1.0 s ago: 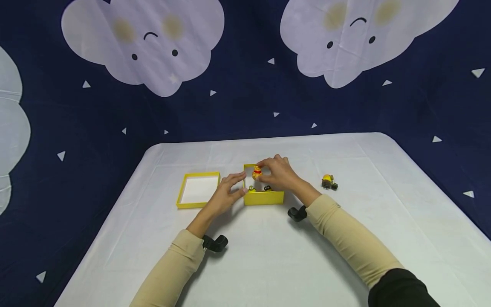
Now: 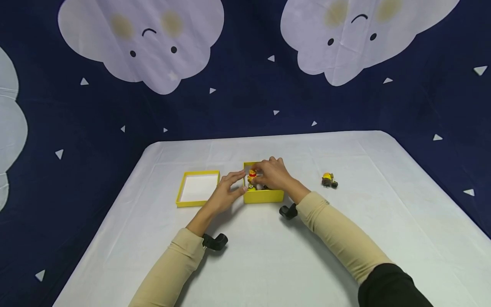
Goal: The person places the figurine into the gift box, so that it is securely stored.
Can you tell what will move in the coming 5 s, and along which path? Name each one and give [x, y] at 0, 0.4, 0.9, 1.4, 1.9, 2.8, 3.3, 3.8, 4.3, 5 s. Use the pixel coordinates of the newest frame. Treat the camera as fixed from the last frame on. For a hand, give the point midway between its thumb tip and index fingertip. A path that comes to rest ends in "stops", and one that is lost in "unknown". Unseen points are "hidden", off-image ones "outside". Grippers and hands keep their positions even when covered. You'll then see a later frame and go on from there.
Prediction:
right hand: [252, 176] [252, 176] [252, 177] [253, 179] [253, 178] [264, 171] [279, 165] [305, 163] [320, 166] [328, 175]

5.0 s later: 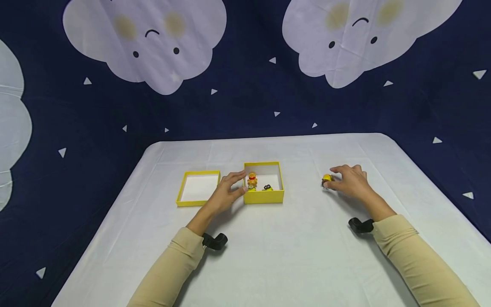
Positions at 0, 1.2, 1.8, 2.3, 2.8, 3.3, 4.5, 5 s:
yellow and black figurine: [327, 181] [327, 180] [326, 179] [317, 174] [300, 171] [286, 169] [266, 173] [265, 175]
right hand: [329, 177] [330, 182] [328, 180] [319, 175] [303, 172] [288, 170] [268, 174] [267, 176]

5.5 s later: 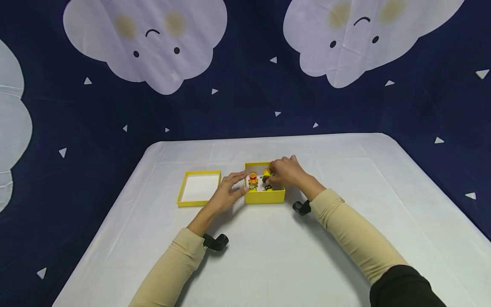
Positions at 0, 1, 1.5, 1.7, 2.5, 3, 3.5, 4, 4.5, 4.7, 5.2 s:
left hand: [248, 181] [248, 181] [248, 181] [248, 181] [248, 181] [248, 180] [237, 178] [212, 181] [191, 185] [187, 185] [179, 187]
right hand: [269, 179] [272, 179] [271, 181] [271, 182] [271, 177] [272, 169] [267, 175] [248, 185] [225, 189] [219, 190] [213, 189]

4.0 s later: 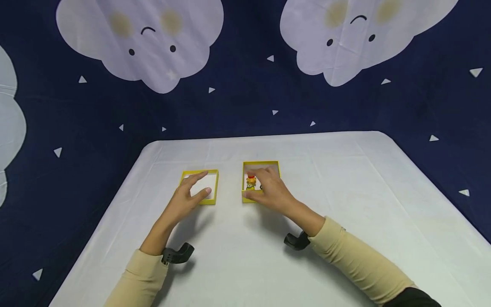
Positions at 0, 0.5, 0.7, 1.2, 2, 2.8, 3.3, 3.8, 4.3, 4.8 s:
yellow gift box lid: [198, 187] [198, 187] [198, 187] [198, 187] [197, 187] [197, 188] [194, 184] [194, 172] [207, 166] [219, 162]
left hand: [209, 181] [188, 184] [184, 184] [176, 186] [177, 191] [180, 194] [175, 191] [175, 180] [186, 175] [200, 171]
right hand: [246, 184] [223, 188] [216, 189] [211, 189] [211, 192] [212, 193] [209, 188] [211, 177] [225, 171] [239, 168]

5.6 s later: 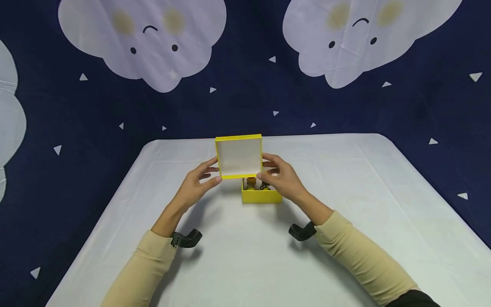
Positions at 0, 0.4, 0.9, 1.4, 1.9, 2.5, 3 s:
yellow gift box lid: [239, 157] [248, 155] [259, 160] [261, 163] [262, 169] [262, 173] [262, 175]
left hand: [220, 168] [228, 164] [237, 162] [241, 166] [242, 172] [242, 177] [243, 179]
right hand: [260, 165] [269, 161] [282, 158] [283, 165] [282, 172] [282, 176] [282, 177]

